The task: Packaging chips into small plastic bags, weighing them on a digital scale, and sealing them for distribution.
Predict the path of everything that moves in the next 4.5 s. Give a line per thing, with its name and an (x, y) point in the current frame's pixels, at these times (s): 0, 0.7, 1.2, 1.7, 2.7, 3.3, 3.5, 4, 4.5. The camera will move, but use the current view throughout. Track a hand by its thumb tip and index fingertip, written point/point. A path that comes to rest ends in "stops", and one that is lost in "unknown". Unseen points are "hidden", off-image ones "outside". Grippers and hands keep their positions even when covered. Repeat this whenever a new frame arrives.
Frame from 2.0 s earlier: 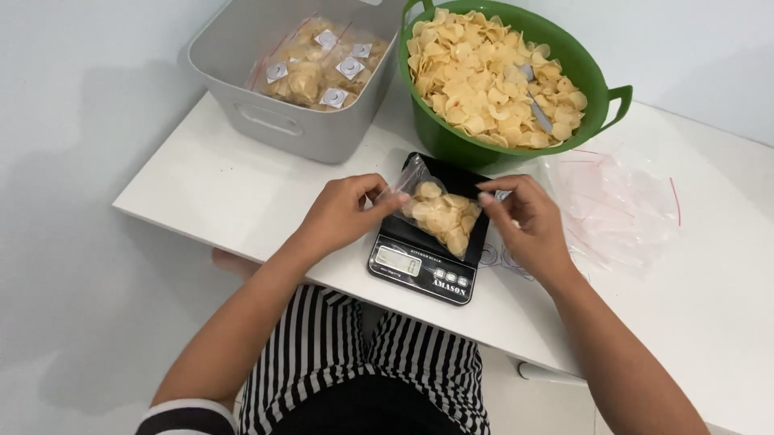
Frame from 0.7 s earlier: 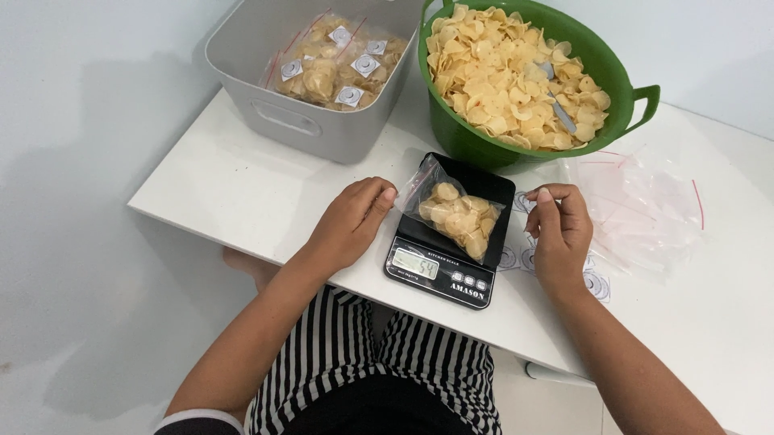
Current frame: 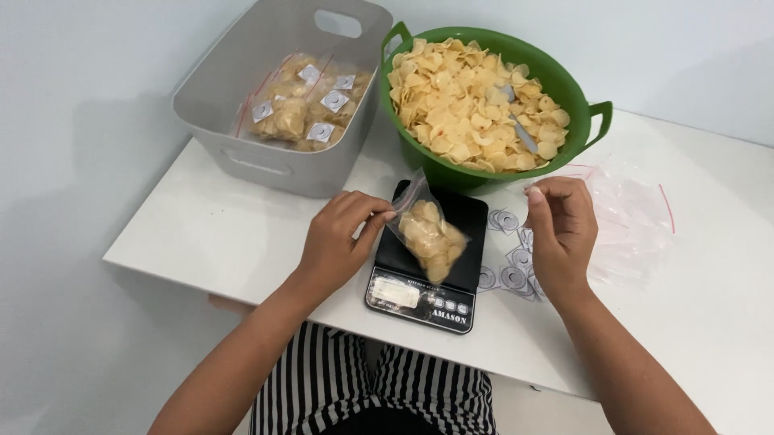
single yellow chip: hidden hidden (489, 145) (394, 190) hidden hidden hidden hidden hidden
left hand: (390, 212)/(393, 213) (380, 209)/(389, 202) (393, 222)/(392, 223) (388, 221)/(393, 230) (355, 200)/(353, 183) (357, 205)/(358, 187) (383, 224)/(371, 203) (401, 193)/(408, 200) (442, 204)/(438, 177)
right hand: (538, 189)/(533, 196) (504, 154)/(507, 150) (505, 136)/(503, 138) (390, 187)/(386, 185) (433, 237)/(424, 225) (471, 241)/(461, 224) (499, 235)/(493, 228) (488, 285)/(493, 258) (494, 276)/(495, 264)

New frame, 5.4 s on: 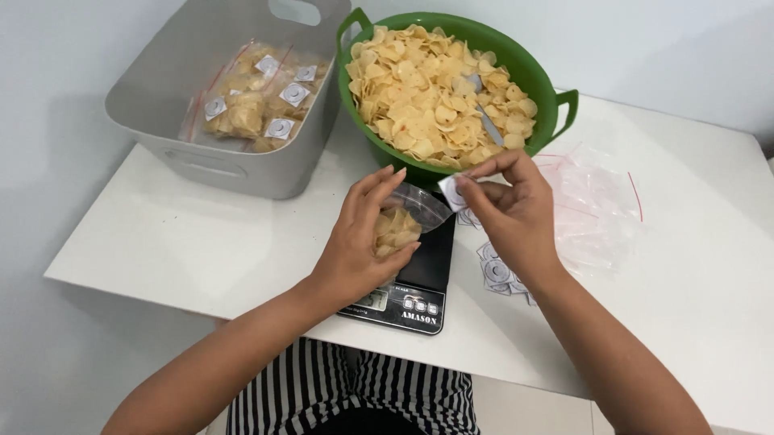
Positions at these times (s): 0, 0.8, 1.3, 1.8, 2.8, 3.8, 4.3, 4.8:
small clear zip bag of chips: (399, 226) (381, 231) (389, 232) (400, 231) (390, 228) (399, 242) stops
white square paper label: (455, 191) (400, 213) (413, 205) (413, 233) (433, 196) (418, 228) (416, 237) (409, 237)
left hand: (415, 244)/(404, 175) (399, 238)/(382, 186) (414, 251)/(376, 176) (409, 257)/(399, 186) (358, 226)/(410, 210) (388, 247)/(424, 227) (389, 249)/(427, 226) (390, 264)/(422, 226)
right hand: (460, 182)/(475, 173) (403, 202)/(400, 196) (405, 214)/(404, 207) (418, 211)/(413, 226) (442, 188)/(432, 202) (420, 238)/(423, 228) (422, 234)/(429, 224) (421, 225)/(418, 222)

